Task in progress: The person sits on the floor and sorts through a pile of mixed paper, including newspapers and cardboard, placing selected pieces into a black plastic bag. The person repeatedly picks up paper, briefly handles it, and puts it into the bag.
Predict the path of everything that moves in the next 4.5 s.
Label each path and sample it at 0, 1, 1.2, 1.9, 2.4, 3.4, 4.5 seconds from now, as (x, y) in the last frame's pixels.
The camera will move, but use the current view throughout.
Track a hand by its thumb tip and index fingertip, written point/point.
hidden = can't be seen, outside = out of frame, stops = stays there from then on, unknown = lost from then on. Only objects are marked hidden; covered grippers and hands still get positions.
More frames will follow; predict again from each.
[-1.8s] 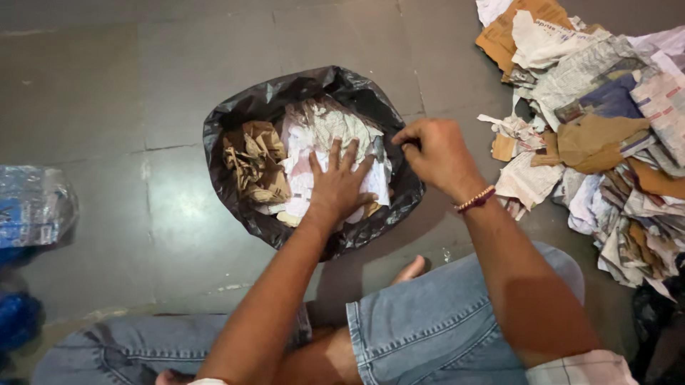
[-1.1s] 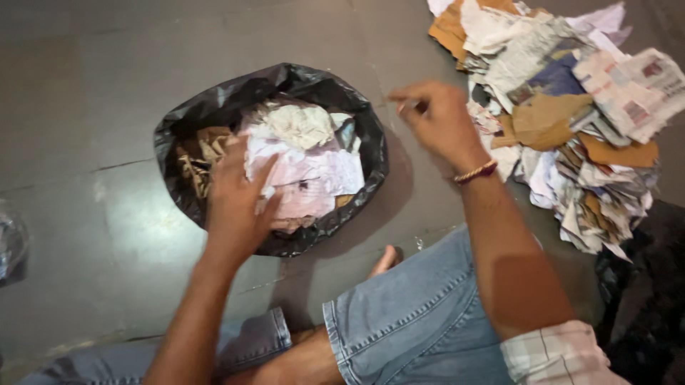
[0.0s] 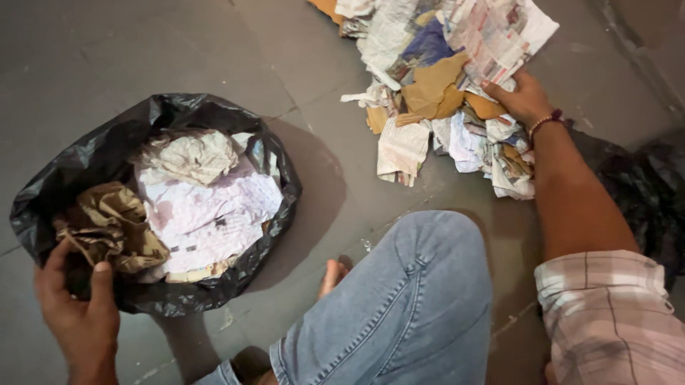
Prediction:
black plastic bag with rolled rim: (156, 203) (175, 212) (176, 213) (181, 216) (173, 222) stops
newspaper scrap with red and pastel boxes: (489, 45) (377, 37) (371, 42) (209, 86) (169, 206) (214, 172) (214, 172)
torn brown cardboard piece: (433, 89) (433, 89) (433, 89) (433, 89) (433, 89) (347, 107) (159, 216)
left hand: (105, 264)/(70, 242) (95, 268)/(58, 245) (93, 270)/(55, 248) (94, 276)/(45, 248) (91, 277)/(30, 249) (107, 270)/(24, 247) (94, 274)/(24, 249)
right hand: (485, 87)/(496, 79) (392, 64)/outside (387, 81)/(384, 28) (271, 112)/(257, 95) (192, 255)/(161, 216) (366, 97)/(398, 80) (206, 193)/(210, 173)

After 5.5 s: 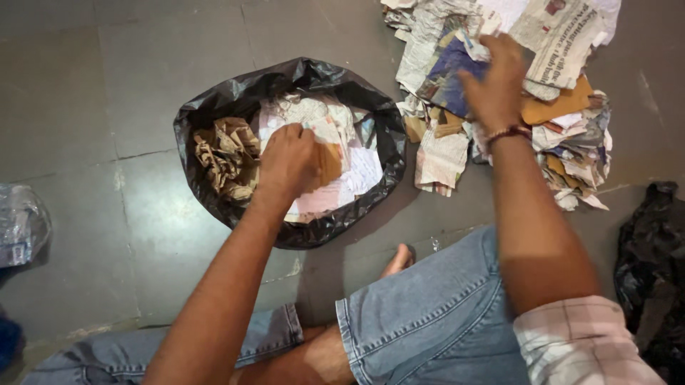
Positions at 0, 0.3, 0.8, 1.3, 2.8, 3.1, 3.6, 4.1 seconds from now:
torn brown cardboard piece: (326, 164) (326, 175) (324, 175) hidden hidden hidden (256, 179) (256, 179)
blue printed newspaper piece: (455, 77) (463, 80) (415, 49) (314, 159) (278, 134) (279, 135) (297, 123) (297, 123)
wrinkled grey newspaper sheet: (422, 48) (422, 48) (422, 48) (422, 48) (432, 49) (417, 32) (436, 76) (380, 67)
left hand: (314, 163)/(311, 144) (314, 172)/(314, 138) (312, 168)/(306, 138) (318, 158)/(303, 124) (315, 153)/(299, 119) (318, 156)/(298, 119) (350, 181)/(295, 106) (314, 115)/(314, 92)
right hand: (458, 73)/(477, 42) (483, 83)/(508, 62) (444, 39)/(472, 1) (325, 135)/(324, 99) (456, 46)/(465, 42) (453, 23)/(463, 13) (480, 36)/(490, 25) (431, 42)/(440, 33)

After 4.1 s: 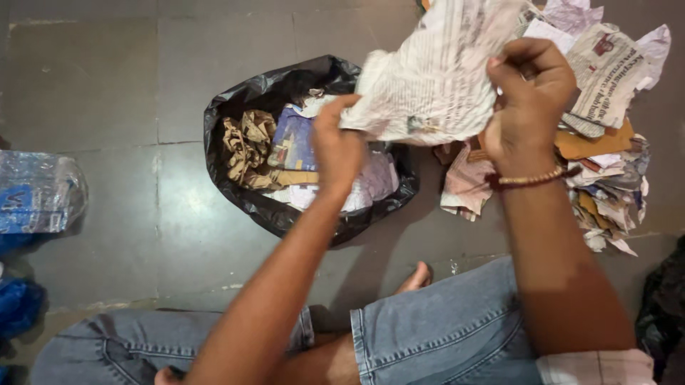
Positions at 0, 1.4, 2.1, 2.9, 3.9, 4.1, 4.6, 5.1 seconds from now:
black plastic bag with rolled rim: (310, 150) (326, 145) (328, 137) (325, 141) (334, 151) (326, 145) (324, 152) (314, 149)
wrinkled grey newspaper sheet: (437, 80) (327, 121) (377, 135) (379, 176) (356, 155) stops
left hand: (358, 120)/(362, 98) (365, 190)/(370, 152) (391, 185)/(403, 161) (391, 179)/(386, 140) (277, 210)/(263, 169) (251, 223)/(250, 178) (269, 209)/(243, 180) (271, 195)/(227, 158)
right hand: (486, 62)/(497, 53) (433, 132)/(408, 106) (411, 147)/(383, 121) (400, 148)/(375, 129) (351, 218)/(317, 164) (355, 216)/(321, 169) (337, 214)/(301, 168) (277, 187)/(298, 142)

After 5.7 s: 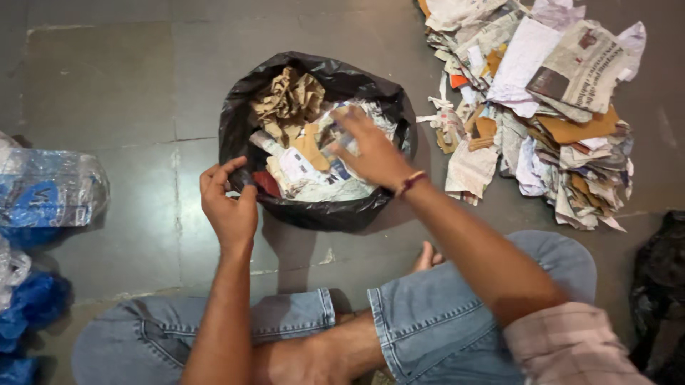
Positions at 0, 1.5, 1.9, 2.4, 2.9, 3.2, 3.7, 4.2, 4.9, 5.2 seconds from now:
pale paper scrap with cardboard bit: (472, 170) (480, 126) (305, 144) (265, 163) (270, 175) stops
folded newspaper with bold headline: (579, 68) (579, 68) (579, 68) (579, 68) (579, 68) (579, 68) (579, 68) (588, 58) (563, 27) (328, 97)
left hand: (248, 186)/(243, 159) (258, 168)/(237, 144) (254, 182)/(243, 152) (250, 179)/(244, 150) (242, 183)/(240, 153) (241, 181)/(237, 150) (241, 180)/(235, 152) (248, 174)/(239, 151) (244, 174)/(232, 148) (244, 176)/(232, 148)
right hand: (333, 151)/(332, 111) (496, 98)/(507, 91) (327, 116)/(331, 109) (272, 190)/(257, 171) (313, 165)/(305, 129) (301, 192)/(296, 158) (345, 154)/(336, 130) (544, 92)/(566, 59) (556, 67)/(562, 30) (344, 162)/(331, 130)

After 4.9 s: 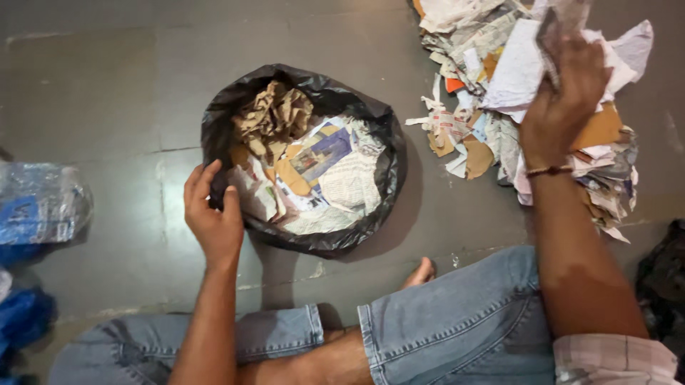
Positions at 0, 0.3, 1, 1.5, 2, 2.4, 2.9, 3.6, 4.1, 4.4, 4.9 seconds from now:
folded newspaper with bold headline: (562, 37) (306, 117) (262, 181) (262, 183) (265, 175) stops
white handwritten notebook sheet: (519, 66) (519, 66) (519, 66) (519, 66) (532, 65) (537, 66) (550, 60) (440, 95) (322, 159) (325, 155) (318, 148)
left hand: (230, 190)/(217, 164) (230, 192)/(217, 164) (229, 195)/(221, 167) (223, 196)/(218, 166) (226, 191)/(219, 169) (231, 188)/(223, 168) (235, 187)/(227, 167) (234, 190)/(226, 169) (236, 191)/(228, 169) (330, 209)/(327, 176) (347, 170)/(341, 135)
right hand: (555, 79)/(561, 40) (333, 179)/(318, 147) (268, 210)/(241, 193) (280, 225)/(266, 213) (507, 108)/(514, 85) (521, 120)/(534, 81) (552, 92)/(552, 75) (505, 75)/(496, 79) (371, 142)/(373, 124) (377, 152)/(374, 133) (383, 159)/(361, 143)

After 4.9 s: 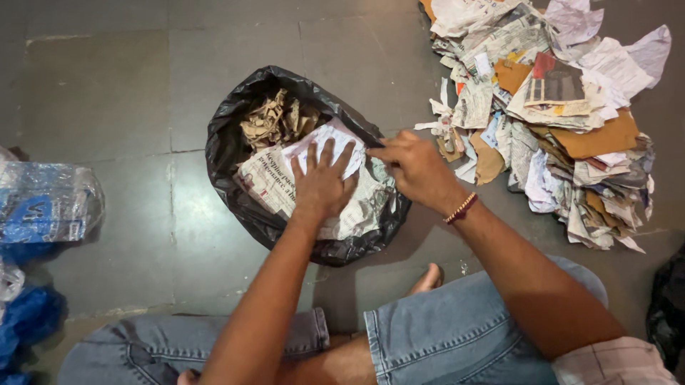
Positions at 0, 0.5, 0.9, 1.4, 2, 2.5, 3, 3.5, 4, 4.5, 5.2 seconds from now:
white handwritten notebook sheet: (326, 155) (329, 150) (332, 149) (331, 147) (334, 143) (317, 142) stops
newspaper scrap with red corner: (554, 89) (554, 89) (557, 84) (579, 62) (399, 92) (340, 164) (338, 166) (340, 168) (338, 163) stops
left hand: (355, 178)/(350, 142) (361, 180)/(348, 139) (361, 179)/(350, 139) (362, 180)/(349, 139) (347, 170)/(331, 141) (335, 191)/(331, 152) (362, 212)/(363, 163) (361, 210)/(363, 158) (364, 209)/(359, 167) (354, 211)/(356, 185) (232, 180)/(220, 159)
right hand: (392, 167)/(370, 151) (424, 133)/(420, 114) (521, 104)/(558, 77) (566, 85)/(577, 72) (408, 106)/(413, 70) (376, 149)/(372, 128) (404, 135)/(401, 115) (402, 137)/(397, 116) (358, 178)/(339, 159) (355, 199)/(346, 159) (350, 194)/(341, 162)

